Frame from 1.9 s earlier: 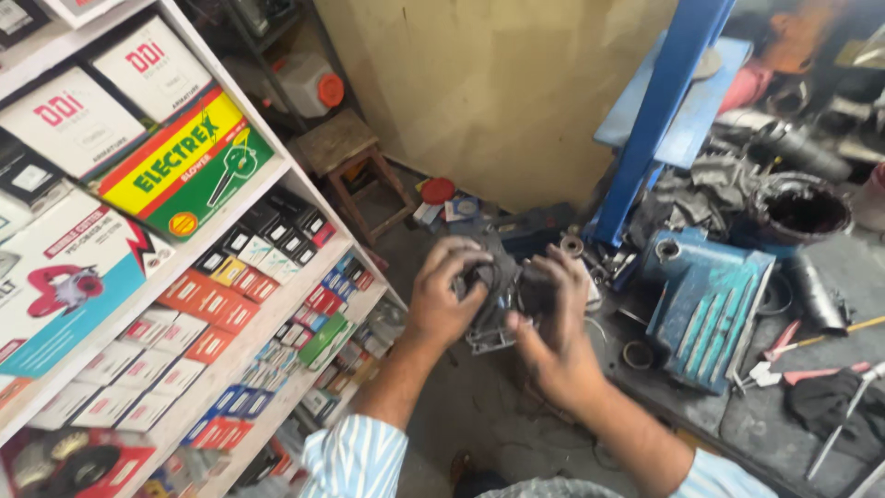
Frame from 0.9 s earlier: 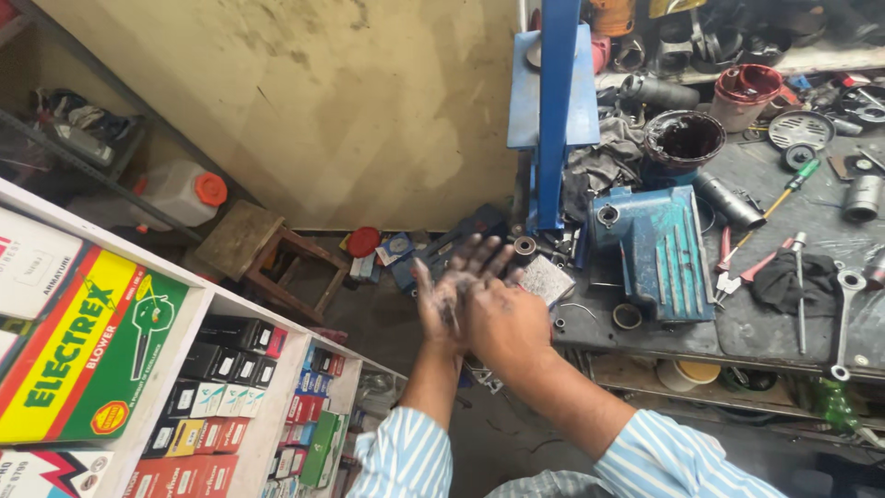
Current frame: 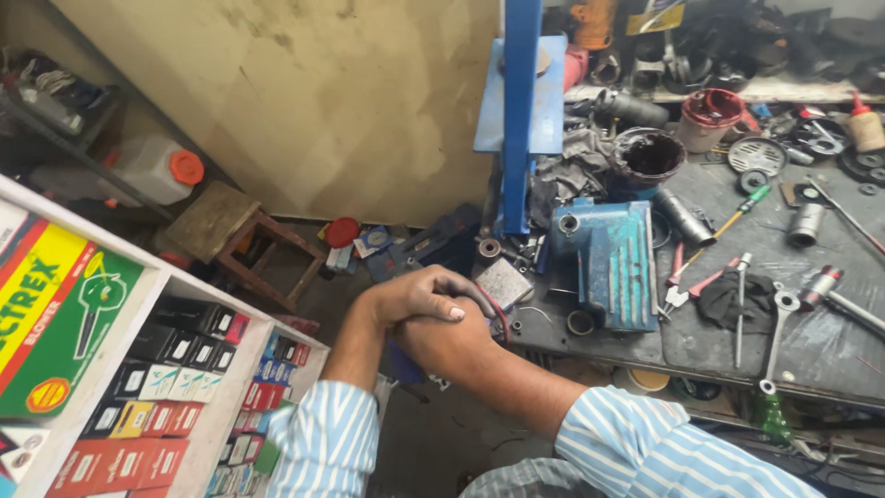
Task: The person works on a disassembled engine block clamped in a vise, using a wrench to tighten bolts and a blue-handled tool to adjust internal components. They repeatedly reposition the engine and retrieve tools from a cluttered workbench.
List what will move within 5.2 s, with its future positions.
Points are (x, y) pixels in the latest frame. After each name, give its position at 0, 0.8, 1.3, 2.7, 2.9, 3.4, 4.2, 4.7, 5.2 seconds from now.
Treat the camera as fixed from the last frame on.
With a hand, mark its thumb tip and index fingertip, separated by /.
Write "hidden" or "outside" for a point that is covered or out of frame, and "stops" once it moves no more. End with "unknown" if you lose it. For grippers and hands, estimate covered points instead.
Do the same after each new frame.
dark grey rag: hidden hidden hidden hidden hidden hidden (440, 318) (449, 313) (489, 324)
left hand: (458, 324)/(487, 314) (488, 272)/(481, 253) (480, 268)/(475, 262) (435, 314)/(467, 292) (446, 318)/(455, 282) (437, 280)/(430, 260) (447, 334)/(424, 310) (442, 328)/(437, 288) (457, 320)/(468, 295)

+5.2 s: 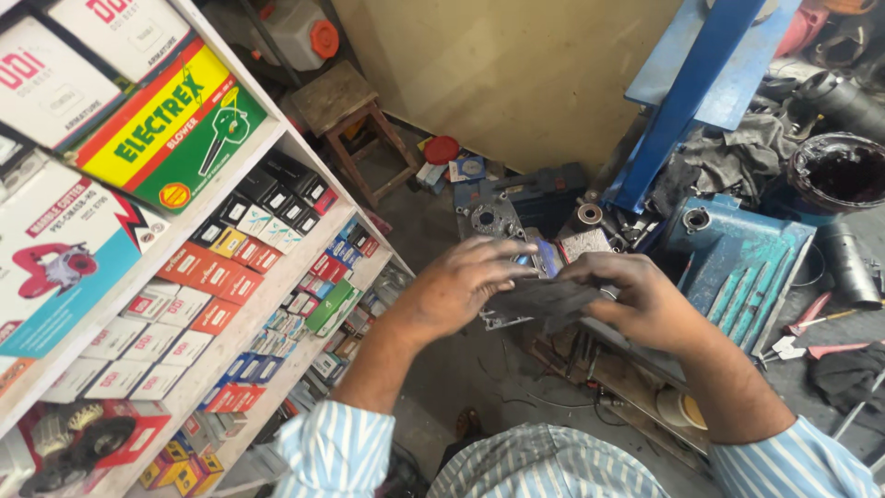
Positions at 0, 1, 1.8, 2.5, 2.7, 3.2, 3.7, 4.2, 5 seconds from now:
blue T-handle wrench: (523, 259) (516, 268) (498, 263) (511, 255) (514, 253) (514, 253) (500, 273) (512, 272) (503, 261)
dark grey rag: (545, 303) (844, 261) (819, 323) stops
left hand: (508, 287)/(532, 265) (502, 260)/(507, 266) (470, 288)/(488, 268) (505, 287)/(517, 270) (523, 267)/(519, 247) (528, 262)/(524, 245) (518, 272)/(496, 277) (520, 288)/(512, 265) (522, 268)/(511, 265)
right hand: (587, 308)/(563, 277) (786, 331)/(801, 297) (494, 292)/(494, 282) (519, 296)/(514, 284) (517, 298)/(511, 285) (519, 298)/(514, 281) (519, 297)/(516, 279) (517, 298)/(516, 284) (519, 292)/(519, 277)

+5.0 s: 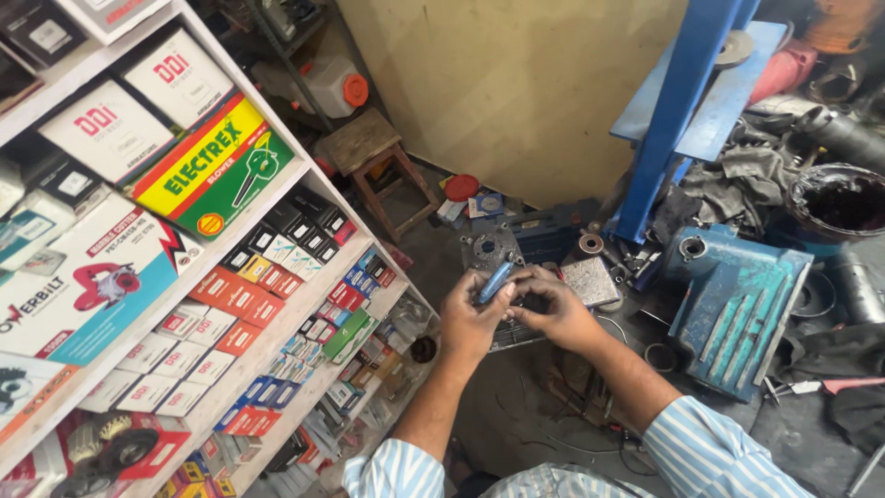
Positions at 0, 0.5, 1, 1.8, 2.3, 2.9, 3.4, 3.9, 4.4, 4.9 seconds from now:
left hand: (510, 288)/(500, 286) (499, 300)/(509, 295) (507, 300)/(495, 259) (484, 271)/(501, 274) (502, 315)/(497, 289) (505, 279)/(497, 273) (500, 292)/(490, 278) (506, 288)/(480, 282) (507, 285)/(480, 288) (498, 308)/(506, 292)

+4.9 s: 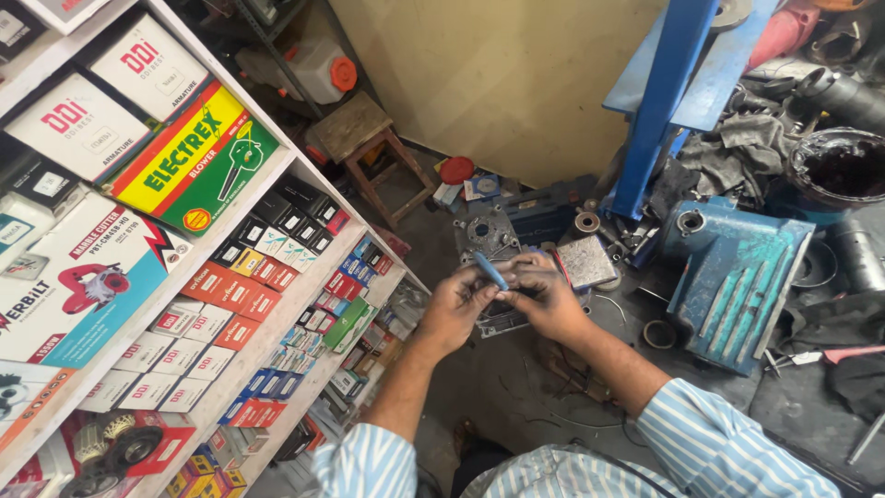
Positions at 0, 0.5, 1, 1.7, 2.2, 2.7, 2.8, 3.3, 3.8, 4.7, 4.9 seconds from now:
blue T-handle wrench: (489, 270) (482, 276) (477, 284) (497, 280) (498, 279) (491, 279) (490, 273) (497, 275) (504, 277) (492, 276) (494, 265)
left hand: (496, 291)/(504, 275) (495, 287)/(496, 270) (467, 286)/(478, 254) (490, 305)/(479, 290) (506, 248)/(509, 253) (508, 300)/(511, 289) (518, 293)/(513, 279) (506, 255)/(497, 247) (497, 296)/(480, 277) (487, 269)/(505, 251) (492, 267)/(489, 259)

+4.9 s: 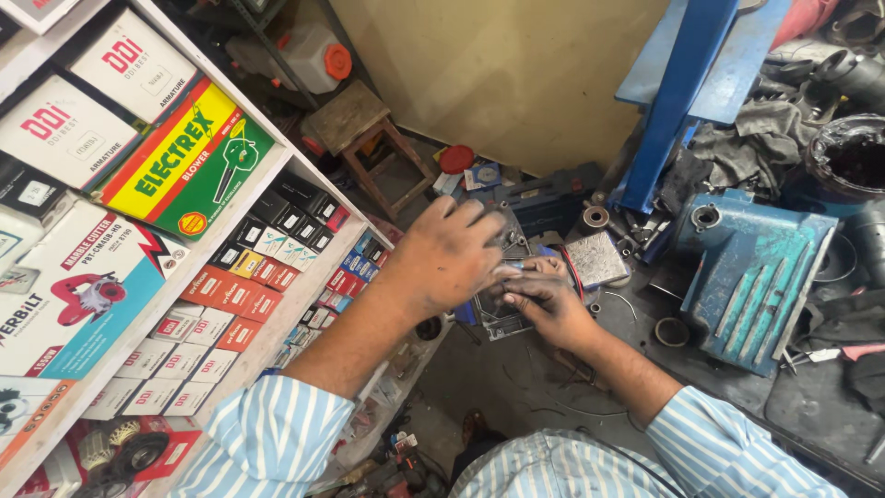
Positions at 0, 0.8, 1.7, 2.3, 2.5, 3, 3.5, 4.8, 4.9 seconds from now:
blue T-handle wrench: (501, 268) (485, 286) (489, 286) (462, 271) (469, 251) (511, 302) (499, 278) (485, 289) (486, 293)
left hand: (499, 274)/(495, 264) (494, 272)/(470, 270) (510, 296)/(500, 287) (481, 283)/(486, 279) (471, 268)/(473, 256) (494, 308)/(492, 284) (491, 293)/(484, 283) (478, 282)/(472, 271) (473, 283)/(467, 273)
right hand: (508, 302)/(500, 294) (507, 301)/(499, 293) (513, 318)/(524, 303) (503, 313)/(508, 297) (518, 325)/(524, 312) (639, 364)/(648, 355) (758, 378)/(773, 369) outside outside

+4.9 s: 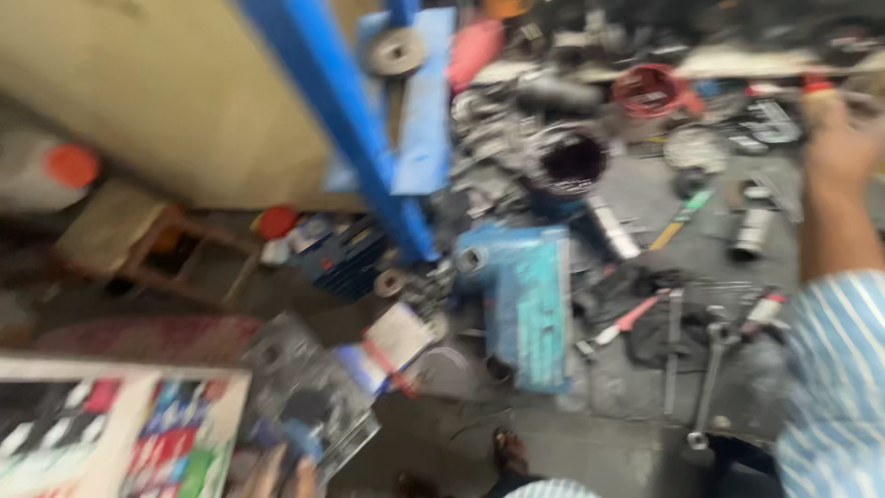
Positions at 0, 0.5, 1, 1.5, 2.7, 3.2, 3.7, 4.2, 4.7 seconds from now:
blue T-handle wrench: (303, 441) (129, 476) (141, 465) (161, 426) (167, 472) (193, 450) (204, 452) (197, 460) (185, 471)
black cloth: (666, 336) (666, 336) (666, 336) (666, 336) (666, 336) (643, 336) (640, 284) (655, 241) (621, 246)
left hand: (282, 441)/(271, 430) (134, 495)/(173, 463) (111, 482)/(171, 451) (128, 430)/(177, 414) (163, 469)/(165, 446) (179, 452)/(174, 435) (196, 457)/(186, 433) (191, 467)/(178, 443) (176, 477)/(169, 447)
right hand: (826, 109)/(825, 97) (376, 469)/(358, 434) outside/(256, 463) outside/(248, 459) outside/(245, 469) (582, 349)/(593, 328) (651, 341)/(667, 321) (655, 299)/(672, 273) (625, 313)/(631, 298)

